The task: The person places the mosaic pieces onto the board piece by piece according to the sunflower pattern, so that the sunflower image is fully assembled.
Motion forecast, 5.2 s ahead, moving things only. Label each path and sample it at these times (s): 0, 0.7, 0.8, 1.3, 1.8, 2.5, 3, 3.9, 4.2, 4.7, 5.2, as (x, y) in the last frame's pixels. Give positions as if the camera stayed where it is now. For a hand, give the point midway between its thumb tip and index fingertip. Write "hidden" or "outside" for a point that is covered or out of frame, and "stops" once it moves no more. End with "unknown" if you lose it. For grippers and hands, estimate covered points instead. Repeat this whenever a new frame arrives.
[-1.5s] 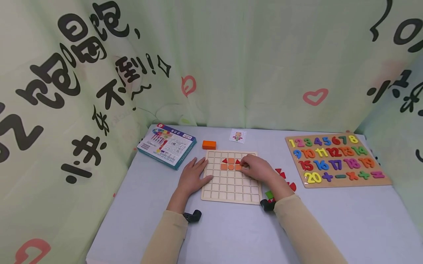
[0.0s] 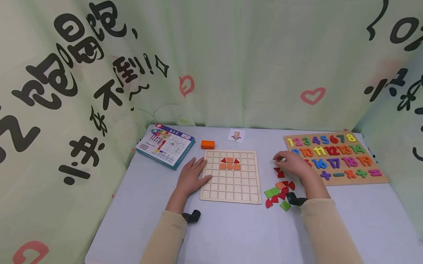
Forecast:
red triangle tile: (278, 169) (277, 169) (276, 169) (276, 167) (265, 164) (242, 166) (229, 169) (224, 172) stops
right hand: (277, 162) (278, 168) (278, 167) (280, 168) (270, 165) (248, 165) (236, 169) (229, 173) (229, 173) (230, 171) (249, 164)

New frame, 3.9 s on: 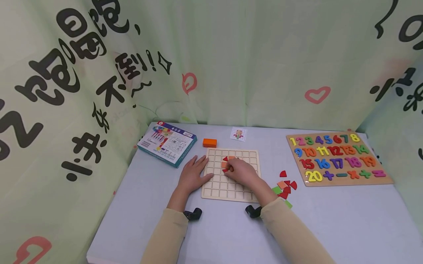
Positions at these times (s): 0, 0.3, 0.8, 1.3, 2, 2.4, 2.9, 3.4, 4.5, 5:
orange square tile: (282, 185) (282, 185) (282, 185) (282, 185) (282, 185) (282, 185) (280, 182) (279, 179) (256, 169) (241, 169)
right hand: (231, 172) (231, 171) (232, 170) (251, 163) (281, 176) (284, 181) (283, 181) (283, 180) (261, 170) (247, 169)

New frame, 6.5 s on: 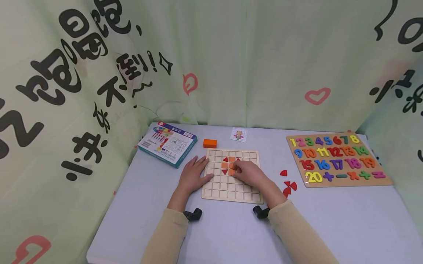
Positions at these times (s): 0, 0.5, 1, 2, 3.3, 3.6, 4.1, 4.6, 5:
red triangle tile: hidden hidden (287, 184) (287, 183) (285, 178) (283, 177) (266, 172) (248, 170) (240, 172)
right hand: (238, 172) (244, 169) (273, 167) (292, 182) (289, 181) (287, 180) (271, 173) (254, 172) (247, 173)

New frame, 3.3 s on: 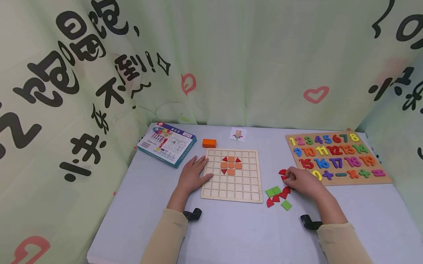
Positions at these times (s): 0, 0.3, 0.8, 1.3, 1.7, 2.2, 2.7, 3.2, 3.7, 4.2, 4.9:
red triangle tile: (284, 177) (282, 177) (266, 171) (247, 169) (239, 171) stops
right hand: (288, 180) (287, 179) (270, 173) (253, 171) (246, 172) (245, 172) (244, 172) (253, 170) (274, 176) (281, 188) (281, 185)

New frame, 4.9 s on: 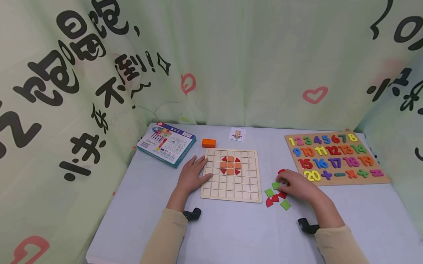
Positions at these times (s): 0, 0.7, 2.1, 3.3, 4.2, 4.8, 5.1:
green square tile: (276, 186) (267, 178) (232, 178) stops
right hand: (280, 185) (272, 179) (238, 178) (238, 177) (270, 181) (273, 190) (273, 190)

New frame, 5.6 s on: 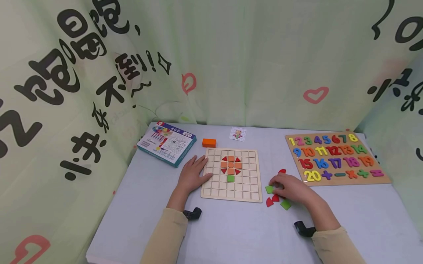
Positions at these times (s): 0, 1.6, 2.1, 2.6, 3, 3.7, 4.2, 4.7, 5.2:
green square tile: (270, 189) (242, 180) (232, 185) stops
right hand: (274, 188) (249, 181) (238, 184) (237, 186) (237, 185) (265, 183) (285, 191) (289, 200) (288, 202)

